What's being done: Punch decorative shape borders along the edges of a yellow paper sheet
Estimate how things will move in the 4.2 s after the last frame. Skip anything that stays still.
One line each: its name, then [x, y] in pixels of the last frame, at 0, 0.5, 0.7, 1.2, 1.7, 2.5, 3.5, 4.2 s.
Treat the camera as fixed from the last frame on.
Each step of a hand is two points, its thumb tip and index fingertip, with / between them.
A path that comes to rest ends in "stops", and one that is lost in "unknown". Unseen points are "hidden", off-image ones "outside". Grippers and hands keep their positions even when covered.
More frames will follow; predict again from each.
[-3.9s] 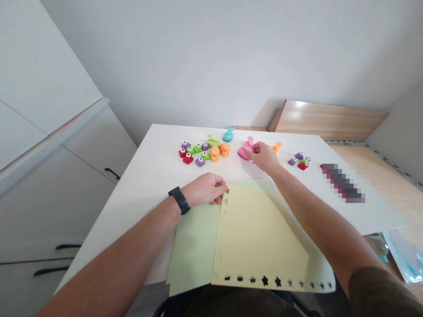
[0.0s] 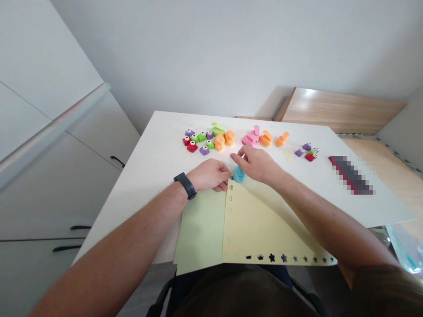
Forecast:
blue craft punch: [239, 173] [239, 174] [239, 174] [240, 176] [238, 175] [243, 171] [249, 175] [248, 177]
right hand: [233, 156]/[240, 160] [232, 153]/[239, 163] [233, 151]/[235, 156] [233, 156]/[235, 159] [233, 157]/[236, 159] [240, 146]/[244, 162] [242, 151]/[248, 165] [241, 151]/[246, 164]

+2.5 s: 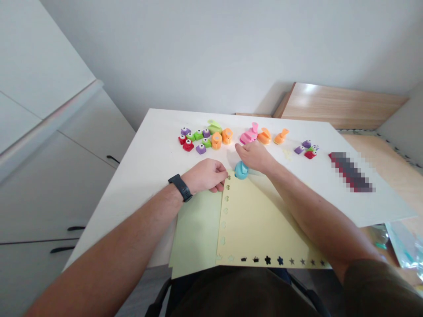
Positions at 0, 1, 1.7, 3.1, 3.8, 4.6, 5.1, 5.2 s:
right hand: [237, 145]/[242, 161] [239, 150]/[246, 164] [238, 150]/[244, 163] [237, 154]/[241, 160] [239, 157]/[240, 158] [237, 155]/[241, 159] [237, 152]/[241, 161] [238, 151]/[243, 164]

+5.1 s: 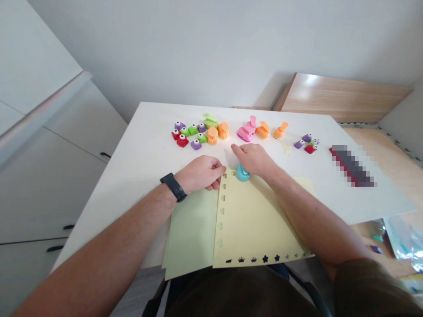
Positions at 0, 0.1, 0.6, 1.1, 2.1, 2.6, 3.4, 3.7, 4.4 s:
blue craft punch: [243, 173] [243, 172] [250, 171] [252, 172] [251, 175] [251, 175] [251, 174] [252, 173] [257, 172]
right hand: [234, 148]/[238, 157] [234, 146]/[240, 159] [241, 145]/[250, 162] [241, 147]/[252, 164] [242, 154]/[244, 156] [242, 153]/[244, 156] [241, 149]/[246, 158] [241, 146]/[251, 163] [248, 145]/[259, 162]

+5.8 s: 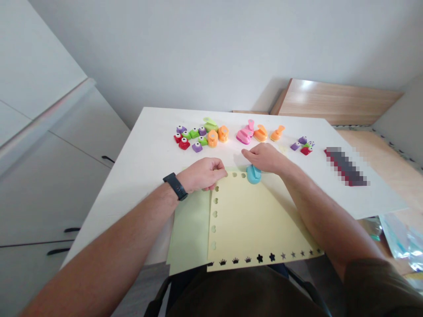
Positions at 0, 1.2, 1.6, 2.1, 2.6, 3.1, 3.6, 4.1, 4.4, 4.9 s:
right hand: [244, 150]/[255, 165] [240, 152]/[251, 168] [241, 152]/[251, 168] [239, 152]/[252, 167] [239, 152]/[248, 168] [240, 157]/[243, 162] [240, 156]/[244, 161] [239, 155]/[244, 163] [240, 153]/[245, 163] [245, 151]/[255, 167]

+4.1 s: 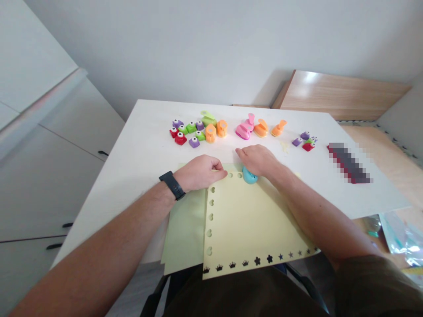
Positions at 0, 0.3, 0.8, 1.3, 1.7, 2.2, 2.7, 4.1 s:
blue craft punch: [250, 175] [250, 174] [253, 173] [258, 174] [259, 174] [259, 175] [258, 176] [262, 174]
right hand: [238, 151]/[244, 159] [239, 149]/[244, 159] [245, 147]/[255, 164] [248, 149]/[260, 164] [248, 149]/[258, 165] [248, 151]/[254, 162] [247, 153]/[252, 158] [253, 149]/[265, 163]

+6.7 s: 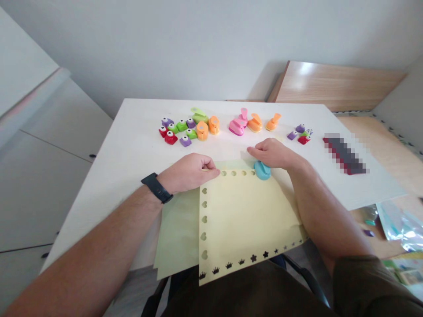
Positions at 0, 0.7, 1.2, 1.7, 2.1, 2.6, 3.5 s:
right hand: [248, 149]/[266, 157] [247, 149]/[266, 156] [247, 149]/[266, 156] [248, 149]/[266, 157] [249, 148]/[264, 160] [249, 148]/[256, 161] [249, 147]/[255, 158]

